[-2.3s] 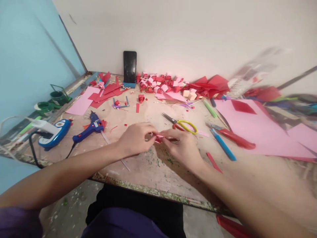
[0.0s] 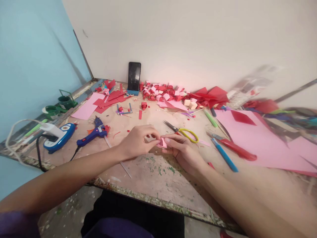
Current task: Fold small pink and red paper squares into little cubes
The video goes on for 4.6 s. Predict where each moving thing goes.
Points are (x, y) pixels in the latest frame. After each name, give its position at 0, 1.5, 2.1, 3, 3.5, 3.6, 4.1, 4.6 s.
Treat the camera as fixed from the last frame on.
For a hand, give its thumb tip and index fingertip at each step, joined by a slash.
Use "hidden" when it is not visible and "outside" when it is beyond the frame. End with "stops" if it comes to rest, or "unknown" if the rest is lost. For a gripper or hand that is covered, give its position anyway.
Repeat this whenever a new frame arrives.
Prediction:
right hand: (163, 139)/(161, 138) (160, 141)/(159, 139) (161, 140)/(160, 138) (162, 140)/(160, 137) (159, 142)/(157, 137) (158, 143)/(156, 138) (159, 146)/(155, 141) (162, 146)/(157, 141)

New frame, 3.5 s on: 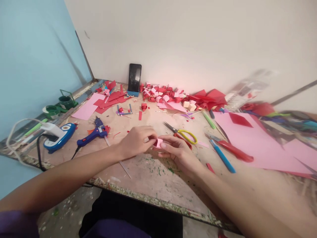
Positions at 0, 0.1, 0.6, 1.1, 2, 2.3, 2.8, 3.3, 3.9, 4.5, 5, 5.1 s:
small pink folded paper: (158, 143) (159, 144) (158, 147) (160, 146) (167, 138) (162, 141) (161, 142) (162, 140) (162, 141) stops
left hand: (154, 138)/(156, 142) (156, 139)/(158, 142) (158, 141)/(160, 145) (157, 139)/(161, 145) (162, 144)/(165, 139) (160, 146)/(157, 145) (161, 150)/(160, 146) (153, 144)/(156, 145) (165, 146)/(164, 150) (164, 145)/(163, 149) stops
right hand: (159, 143)/(156, 138) (158, 144)/(156, 139) (159, 147)/(155, 142) (162, 147)/(157, 142) (166, 144)/(167, 134) (163, 143)/(160, 134) (163, 141)/(160, 136) (164, 139)/(163, 137) (166, 145)/(165, 136) (168, 139)/(164, 138) stops

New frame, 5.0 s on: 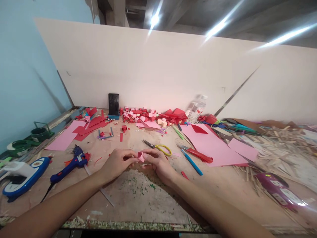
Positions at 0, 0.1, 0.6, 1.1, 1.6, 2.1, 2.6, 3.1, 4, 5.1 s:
small pink folded paper: (141, 157) (141, 158) (141, 158) (140, 153) (138, 153) (140, 162) (141, 166) (142, 165) (138, 155) hidden
left hand: (139, 159)/(141, 161) (139, 159)/(140, 163) (141, 159)/(141, 163) (141, 159)/(139, 147) (139, 157)/(139, 151) (141, 164)/(144, 160) (142, 169)/(145, 163) (141, 168)/(145, 161) (138, 158)/(142, 153) (131, 152)/(136, 150)
right hand: (143, 154)/(141, 153) (142, 154)/(141, 153) (142, 155)/(141, 152) (142, 156)/(141, 148) (142, 154)/(139, 147) (135, 161)/(141, 170) (135, 168)/(140, 171) (134, 167)/(138, 170) (145, 153)/(145, 159) (193, 125)/(196, 123)

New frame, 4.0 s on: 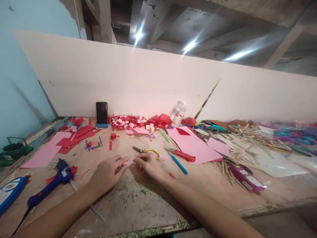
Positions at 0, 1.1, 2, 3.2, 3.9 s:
small pink folded paper: (126, 163) hidden hidden hidden (106, 153)
red paper square: (183, 132) (179, 131) (129, 160) (133, 162) (130, 159)
left hand: (127, 165)/(131, 160) (120, 160)/(125, 157) (121, 166)/(125, 166) (121, 166)/(126, 166) (126, 166)/(128, 162)
right hand: (133, 159)/(134, 166) (176, 128)/(178, 126) (134, 158)/(129, 154) (131, 164)/(134, 161) (132, 155)/(128, 154)

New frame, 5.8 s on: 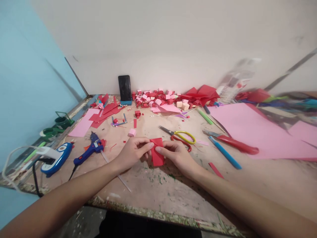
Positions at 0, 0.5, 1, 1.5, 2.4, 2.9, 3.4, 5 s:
red paper square: (157, 152) (157, 152) (156, 154) (155, 150) (159, 148) (156, 155) (155, 155) (153, 167)
left hand: (155, 143)/(152, 153) (156, 143)/(153, 151) (155, 143)/(151, 152) (153, 140)/(149, 150) (154, 144)/(154, 144) (156, 145)/(151, 152) (155, 145)/(153, 152) (157, 150)/(152, 156)
right hand: (154, 147)/(152, 151) (154, 147)/(152, 152) (153, 149)/(151, 153) (151, 153)/(152, 161) (158, 141)/(159, 150) (154, 148)/(155, 157) (154, 148)/(152, 155) (152, 159)/(156, 169)

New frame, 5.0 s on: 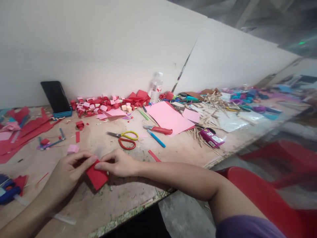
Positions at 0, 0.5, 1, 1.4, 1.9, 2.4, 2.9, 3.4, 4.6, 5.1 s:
red paper square: (97, 175) (84, 151) (101, 153) (98, 153) (96, 151) (101, 150) (101, 145) (98, 149) (91, 152) (97, 157)
left hand: (98, 156)/(96, 163) (77, 143)/(75, 143) (99, 155)/(98, 151) (95, 149)/(98, 155) (96, 149)/(96, 156) (97, 151)/(97, 154) (92, 146)/(93, 148) (92, 146)/(97, 144) (91, 146)/(90, 137) (96, 151)/(98, 147)
right hand: (94, 167)/(103, 174) (97, 159)/(99, 170) (101, 146)/(107, 156) (97, 148)/(103, 156) (99, 147)/(102, 151) (93, 157)/(94, 154) (95, 146)/(98, 149) (99, 147)/(97, 146) (102, 152)/(96, 150) (94, 155)/(94, 158)

